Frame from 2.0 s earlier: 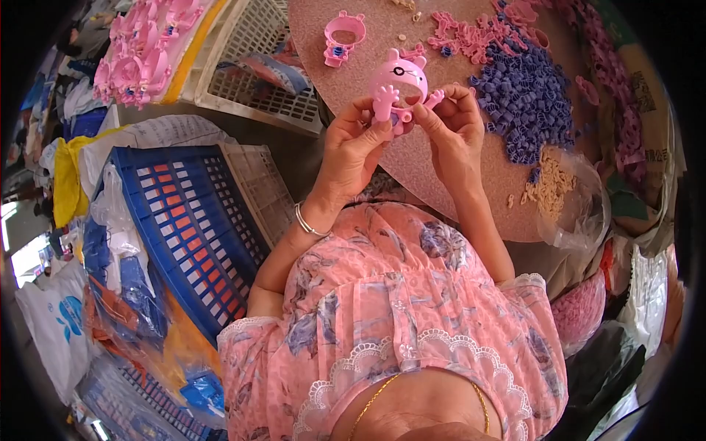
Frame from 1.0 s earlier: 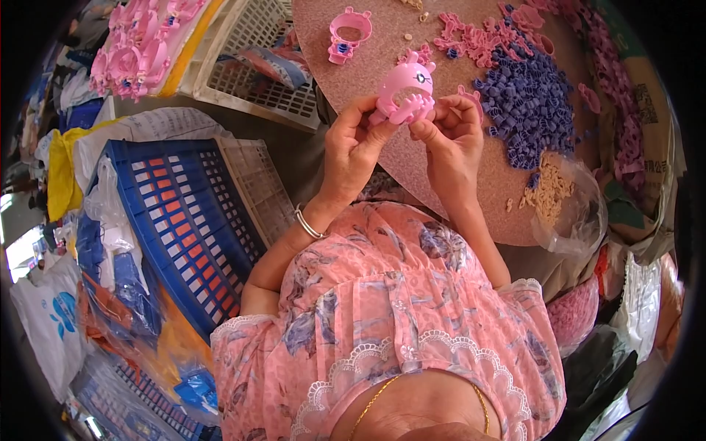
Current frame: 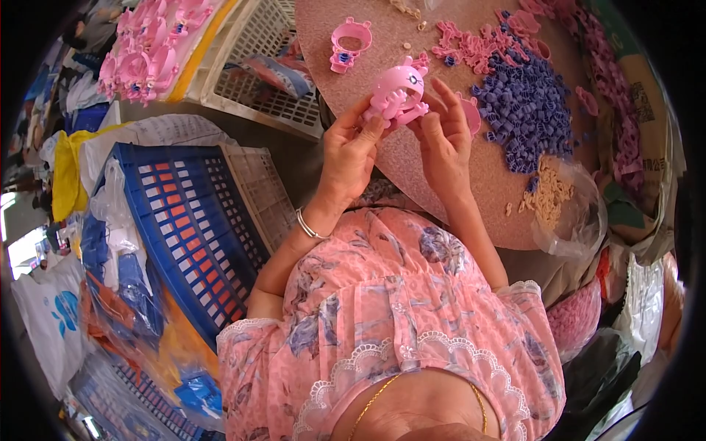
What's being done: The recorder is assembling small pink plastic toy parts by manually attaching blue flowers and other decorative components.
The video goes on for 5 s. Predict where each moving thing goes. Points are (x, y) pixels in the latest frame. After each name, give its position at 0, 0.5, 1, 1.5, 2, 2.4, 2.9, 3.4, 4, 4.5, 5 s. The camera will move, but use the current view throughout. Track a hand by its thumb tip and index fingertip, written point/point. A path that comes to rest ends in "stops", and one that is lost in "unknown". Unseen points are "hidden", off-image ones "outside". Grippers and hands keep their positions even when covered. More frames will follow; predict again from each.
pink bear-shaped toy shell: (397, 94) (384, 86) (407, 97) (217, 31) outside outside outside outside hidden hidden hidden
pink bear-shaped toy shell: (350, 43) (350, 43) (350, 43) (350, 43) (350, 43) (350, 43) (350, 43) (350, 43) (350, 43) (350, 43) (374, 66)
small pink toy arm: (414, 112) (400, 98) hidden hidden hidden hidden hidden hidden hidden hidden hidden
left hand: (376, 115)/(378, 91) (370, 111)/(366, 78) (394, 135)/(389, 106) (211, 55)/(223, 33) outside outside outside outside outside (361, 79)/(331, 48) (374, 88)/(353, 64)
right hand: (430, 110)/(431, 80) (439, 108)/(418, 77) (457, 130)/(396, 92) (465, 111)/(417, 71) outside outside outside outside (558, 52)/(555, 40) (491, 139)/(493, 132) (499, 65)/(501, 59)

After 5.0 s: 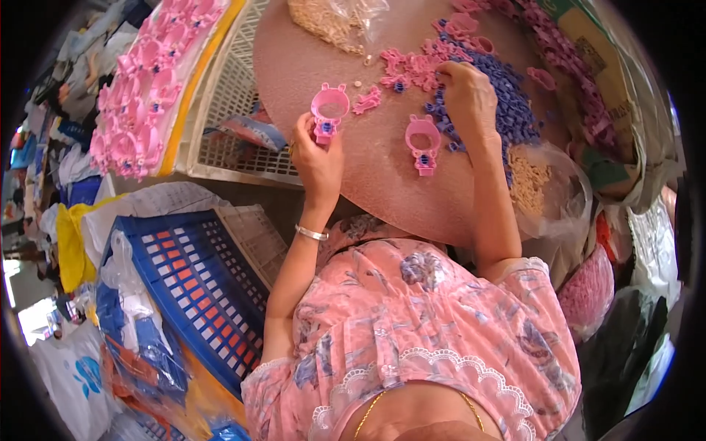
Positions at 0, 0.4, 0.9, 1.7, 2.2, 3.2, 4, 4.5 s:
pink bear-shaped toy shell: (329, 111) (358, 118) (360, 117) (364, 124) (380, 134) (372, 138) (365, 137) (372, 140)
left hand: (336, 130)/(312, 113) (355, 143)/(329, 123) (356, 144)/(332, 123) (365, 152)/(337, 127) (374, 160)/(358, 138) (372, 162)/(355, 139) (366, 163)/(346, 139) (376, 163)/(361, 140)
right hand: (442, 74)/(443, 67) (524, 172)/(524, 165) (502, 195)/(502, 196) (407, 145)/(401, 132) (389, 153)/(388, 140) (401, 157)/(391, 150) (397, 156)/(396, 148) (403, 160)/(389, 151)

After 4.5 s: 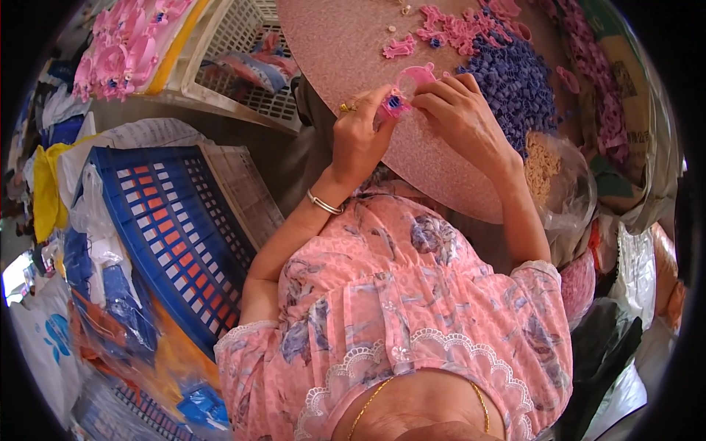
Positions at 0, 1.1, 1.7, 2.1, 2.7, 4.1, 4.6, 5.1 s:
pink bear-shaped toy shell: (409, 87) (415, 99) (413, 86) (404, 84) (383, 107) (360, 69) (361, 73) (367, 79)
left hand: (398, 114)/(390, 86) (409, 126)/(396, 91) (402, 118)/(385, 84) (390, 116)/(378, 85) (362, 126)/(365, 102) (340, 88)/(349, 74) (344, 96)/(345, 75) (346, 98)/(348, 83)
right hand: (429, 117)/(419, 104) (439, 119)/(418, 98) (420, 108)/(419, 99) (428, 100)/(440, 73) (394, 98)/(393, 79) (383, 106)/(396, 93) (384, 100)/(393, 93) (377, 98)/(389, 90)

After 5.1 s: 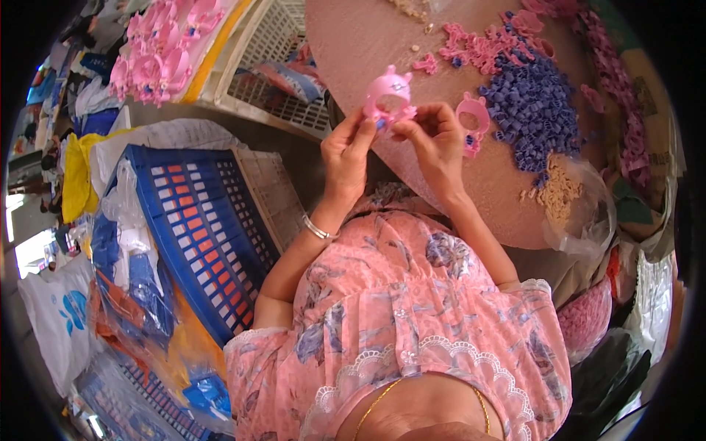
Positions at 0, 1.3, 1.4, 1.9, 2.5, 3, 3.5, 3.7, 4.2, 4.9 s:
pink bear-shaped toy shell: (388, 99) (391, 103) (393, 106) (383, 112) (253, 21) outside hidden hidden hidden hidden
pink bear-shaped toy shell: (472, 121) (472, 121) (472, 121) (472, 121) (472, 121) (472, 121) (472, 121) (472, 121) (448, 119) (421, 109)
left hand: (368, 118)/(371, 102) (372, 116)/(375, 102) (376, 121)/(377, 105) (375, 116)/(383, 114) (251, 34)/(249, 25) outside outside (396, 83)/(400, 62) (432, 159)/(435, 139) (400, 147)/(418, 121)
right hand: (398, 119)/(410, 110) (394, 116)/(395, 104) (394, 119)/(396, 107) (391, 80)/(377, 49) (443, 76)/(443, 34) (481, 102)/(481, 81) (523, 124)/(529, 108) (530, 133)/(535, 121) (496, 140)/(500, 129) (476, 112)/(480, 94)

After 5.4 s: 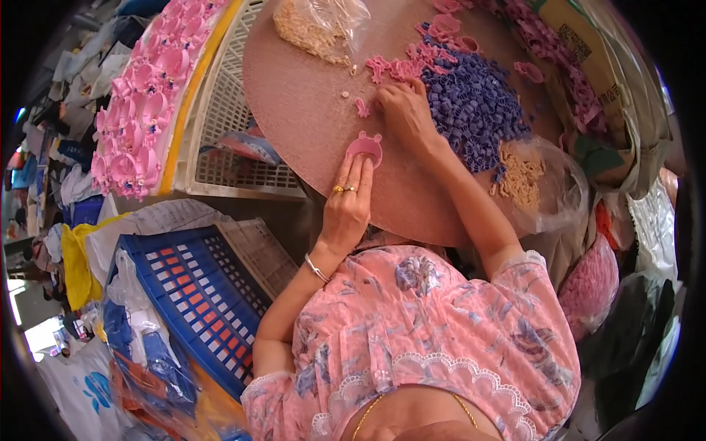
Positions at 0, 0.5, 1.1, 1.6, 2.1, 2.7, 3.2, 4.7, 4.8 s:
pink bear-shaped toy shell: (364, 152) (351, 138) (353, 141) (357, 142) (339, 145) (357, 158) (363, 164) (127, 98) hidden
small pink toy arm: hidden (397, 123) (371, 159) (367, 161) (353, 154) hidden hidden hidden hidden
small pink toy arm: hidden hidden (387, 124) (387, 124) (386, 125) (370, 149) (359, 167) hidden hidden
left hand: (361, 184)/(365, 157) (331, 147)/(343, 144) (336, 152)/(343, 137) (347, 159)/(345, 139) (321, 150)/(331, 141) (339, 156)/(351, 151) (355, 165)/(353, 151) (147, 97)/(145, 99) (145, 96)/(136, 101)
right hand: (387, 107)/(382, 101) (410, 131)/(404, 124) (380, 164)/(375, 158) (380, 162)/(375, 155) (392, 124)/(390, 111) (372, 154)/(364, 142) (369, 167)/(370, 158) (415, 126)/(408, 107) (411, 127)/(405, 110)

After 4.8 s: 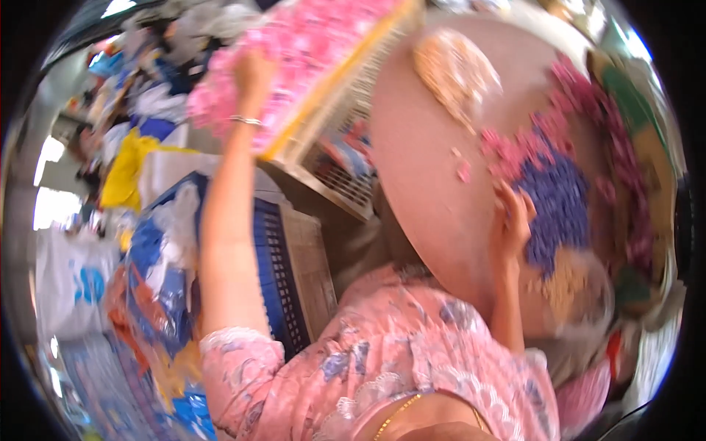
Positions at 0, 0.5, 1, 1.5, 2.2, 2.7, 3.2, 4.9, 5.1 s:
pink bear-shaped toy shell: (606, 191) (606, 191) (600, 180) (564, 138) (505, 191) (498, 220) (466, 202) (468, 209) (472, 208)
pink bear-shaped toy shell: hidden hidden (553, 117) (553, 117) (500, 156) (420, 175) stops
pink bear-shaped toy shell: hidden hidden (558, 141) (555, 138) (508, 176) (501, 236) (452, 200) (436, 177) (436, 177)
left hand: (274, 58)/(264, 57) (440, 173)/(451, 144) (451, 199)/(444, 164) (458, 198)/(453, 170) (452, 189)/(448, 166) (416, 187)/(398, 158) (453, 226)/(449, 202) (456, 143)/(467, 140) (446, 141)/(447, 141)
right hand: (500, 201)/(501, 185) (525, 226)/(532, 213) (594, 184)/(602, 171) (568, 140)/(560, 126) (510, 192)/(513, 170) (506, 230)/(509, 198) (464, 210)/(471, 188) (483, 242)/(476, 223) (482, 242)/(476, 223)

